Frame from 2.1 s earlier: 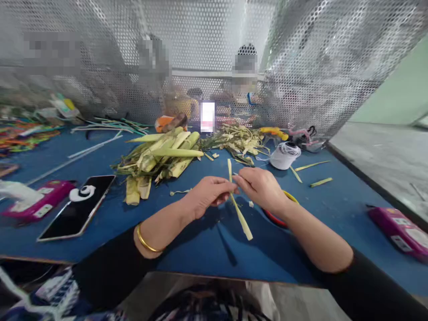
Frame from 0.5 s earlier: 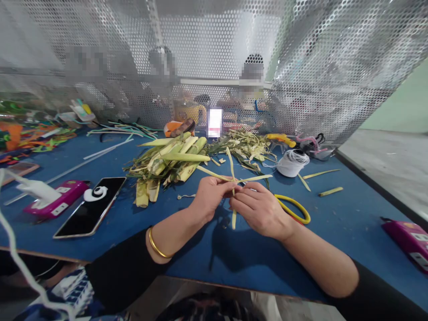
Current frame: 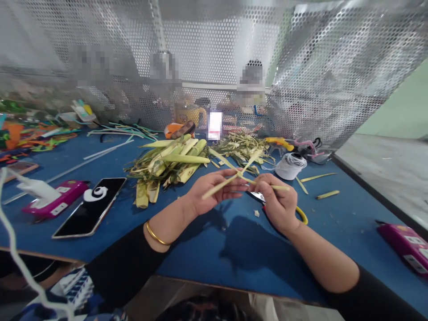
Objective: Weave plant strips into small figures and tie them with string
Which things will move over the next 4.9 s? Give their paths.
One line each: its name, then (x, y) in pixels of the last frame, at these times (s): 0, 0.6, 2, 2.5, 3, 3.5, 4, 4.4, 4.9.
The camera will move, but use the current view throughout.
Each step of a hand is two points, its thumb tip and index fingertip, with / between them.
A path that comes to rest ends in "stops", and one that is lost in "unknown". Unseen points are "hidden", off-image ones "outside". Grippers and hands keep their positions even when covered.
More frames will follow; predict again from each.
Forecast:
woven plant strip figure: (240, 175) (231, 184) (246, 194) (245, 209) (234, 190) (234, 185) (235, 185) (233, 185) (228, 181)
left hand: (232, 182)/(241, 172) (242, 178)/(241, 186) (252, 204)/(252, 194) (254, 209)/(247, 221) (238, 187)/(242, 197) (240, 188)/(242, 186) (244, 190)/(244, 186) (238, 188)/(238, 183) (237, 186)/(235, 180)
right hand: (260, 183)/(256, 195) (251, 192)/(250, 206) (276, 162)/(269, 183) (260, 171)/(251, 186) (242, 191)/(238, 195) (239, 194)/(234, 194) (240, 190)/(239, 194) (238, 186)/(241, 191) (241, 191)/(232, 195)

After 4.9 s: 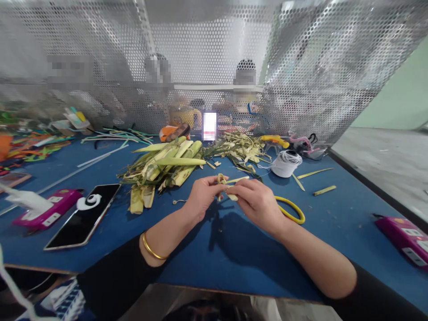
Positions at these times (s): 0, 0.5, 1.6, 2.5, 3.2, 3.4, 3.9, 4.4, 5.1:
woven plant strip figure: (223, 183) (232, 187) (226, 183) (233, 192) (243, 199) (239, 200) (229, 188) (219, 180) (226, 184)
left hand: (231, 187)/(230, 180) (242, 196)/(242, 192) (232, 185)/(231, 184) (232, 197)/(236, 195) (247, 206)/(243, 214) (249, 206)/(241, 214) (238, 190)/(235, 196) (225, 181)/(225, 182) (236, 188)/(230, 189)
right hand: (236, 192)/(227, 196) (239, 186)/(244, 194) (238, 182)/(236, 187) (237, 187)/(237, 184) (245, 179)/(249, 186) (242, 181)/(246, 188) (243, 184)/(235, 179) (238, 194)/(231, 198) (225, 203)/(226, 207)

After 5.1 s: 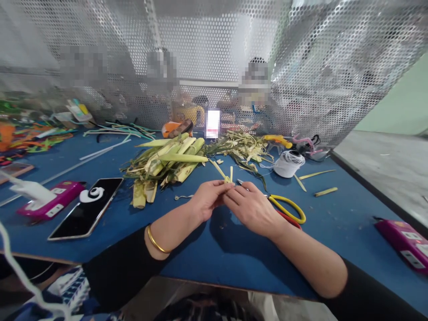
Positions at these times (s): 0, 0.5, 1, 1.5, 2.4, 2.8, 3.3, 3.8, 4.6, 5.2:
woven plant strip figure: (228, 181) (229, 179) (225, 177) (227, 176) (237, 191) (238, 192) (241, 205) (233, 180) (227, 179) (229, 181)
left hand: (239, 185)/(232, 187) (238, 185)/(236, 186) (231, 179)/(231, 179) (233, 178)/(228, 180) (243, 191)/(244, 195) (242, 185)/(246, 196) (249, 202)/(241, 217) (241, 184)/(239, 181) (234, 184)/(233, 179) (233, 180)/(232, 183)
right hand: (228, 200)/(228, 204) (230, 201)/(229, 208) (231, 194)/(228, 188) (237, 190)/(241, 203) (239, 179)/(246, 188) (249, 170)/(253, 180) (236, 186)/(242, 193) (252, 175)/(250, 186) (231, 196)/(236, 208) (234, 189)/(239, 203)

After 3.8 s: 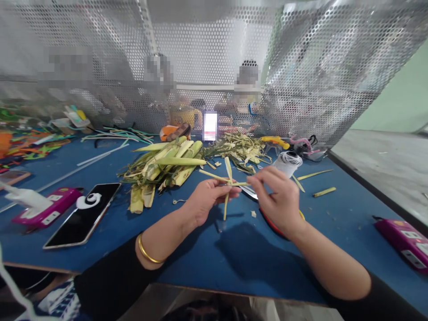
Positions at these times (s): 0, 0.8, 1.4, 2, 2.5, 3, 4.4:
woven plant strip figure: (231, 183) (225, 182) (227, 184) (236, 195) (238, 198) (238, 200) (227, 175)
left hand: (238, 187)/(237, 183) (231, 186)/(230, 182) (231, 183)/(230, 186) (244, 195)/(237, 202) (243, 191)/(242, 203) (244, 195)/(242, 204) (225, 174)/(234, 172)
right hand: (249, 178)/(248, 188) (229, 199)/(234, 211) (232, 192)/(237, 206) (241, 178)/(241, 186) (252, 168)/(249, 167) (248, 175)/(242, 180) (243, 182)/(239, 188)

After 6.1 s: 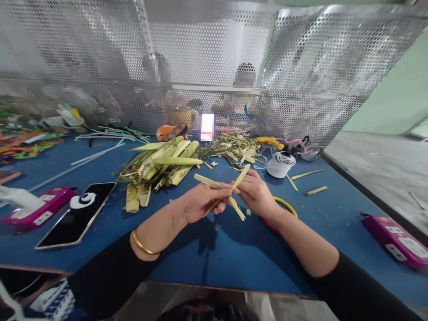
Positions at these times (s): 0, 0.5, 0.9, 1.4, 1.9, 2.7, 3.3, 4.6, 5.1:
woven plant strip figure: (230, 189) (232, 205) (229, 193) (227, 185) (224, 183) (217, 180) (230, 189) (226, 186) (227, 188)
left hand: (236, 191)/(237, 195) (236, 199)/(238, 210) (234, 192)/(234, 205) (225, 185)/(233, 189) (233, 186)/(234, 184) (219, 182)/(218, 175) (234, 196)/(236, 200) (230, 188)/(223, 186) (229, 192)/(224, 188)
right hand: (233, 187)/(228, 194) (239, 182)/(240, 168) (235, 184)/(233, 190) (232, 187)/(229, 190) (219, 207)/(214, 210) (232, 187)/(222, 186) (236, 183)/(236, 189) (229, 187)/(232, 191) (229, 192)/(231, 195)

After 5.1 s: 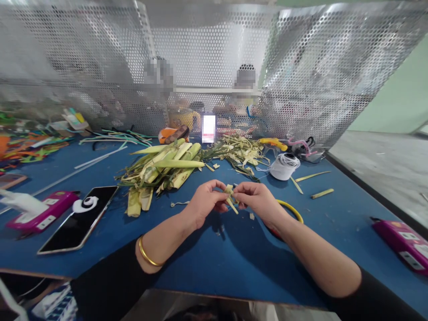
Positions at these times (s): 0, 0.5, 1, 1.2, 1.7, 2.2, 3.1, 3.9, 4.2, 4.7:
woven plant strip figure: (229, 192) (231, 194) (231, 195) (233, 196) (235, 200) (241, 206) (227, 187) (224, 187) (224, 186) (227, 193)
left hand: (232, 195)/(227, 191) (232, 197)/(229, 192) (234, 199)/(230, 194) (233, 200)/(230, 196) (236, 206)/(240, 206) (248, 214)/(243, 217) (237, 194)/(234, 198) (231, 186)/(231, 188) (234, 189)/(229, 189) (235, 184)/(231, 196)
right hand: (232, 196)/(234, 199) (234, 197)/(237, 197) (235, 199)/(237, 199) (235, 195)/(236, 197) (233, 191)/(235, 196) (241, 182)/(243, 188) (224, 209)/(220, 206) (231, 200)/(226, 197) (233, 193)/(236, 203) (236, 181)/(239, 191)

